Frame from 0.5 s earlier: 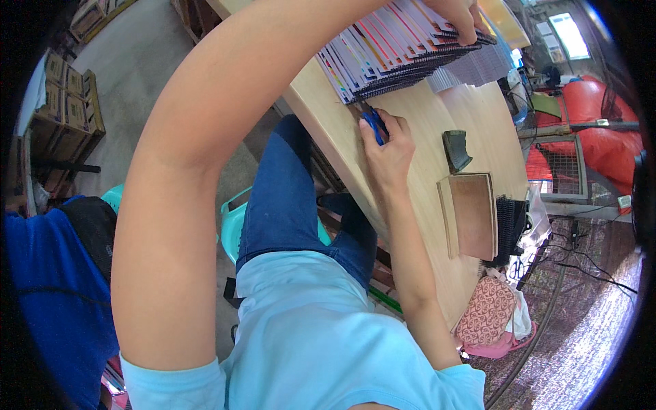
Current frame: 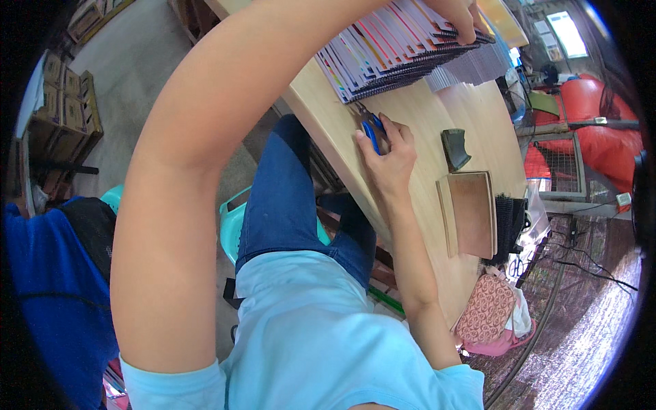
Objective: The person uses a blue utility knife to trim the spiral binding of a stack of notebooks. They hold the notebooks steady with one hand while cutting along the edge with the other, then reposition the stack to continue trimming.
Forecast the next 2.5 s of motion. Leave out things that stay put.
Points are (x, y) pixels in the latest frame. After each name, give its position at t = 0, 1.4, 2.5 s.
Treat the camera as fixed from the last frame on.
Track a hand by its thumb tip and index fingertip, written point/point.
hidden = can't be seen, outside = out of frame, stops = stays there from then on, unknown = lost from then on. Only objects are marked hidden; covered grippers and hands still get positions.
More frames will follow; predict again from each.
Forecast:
blue-handled cutting pliers: (370, 127) (363, 127) (409, 172)
left hand: (462, 40)/(473, 31) (463, 44)/(468, 35) (239, 5)/(249, 8)
right hand: (361, 134)/(381, 117) (355, 136)/(375, 118) (462, 196)/(491, 175)

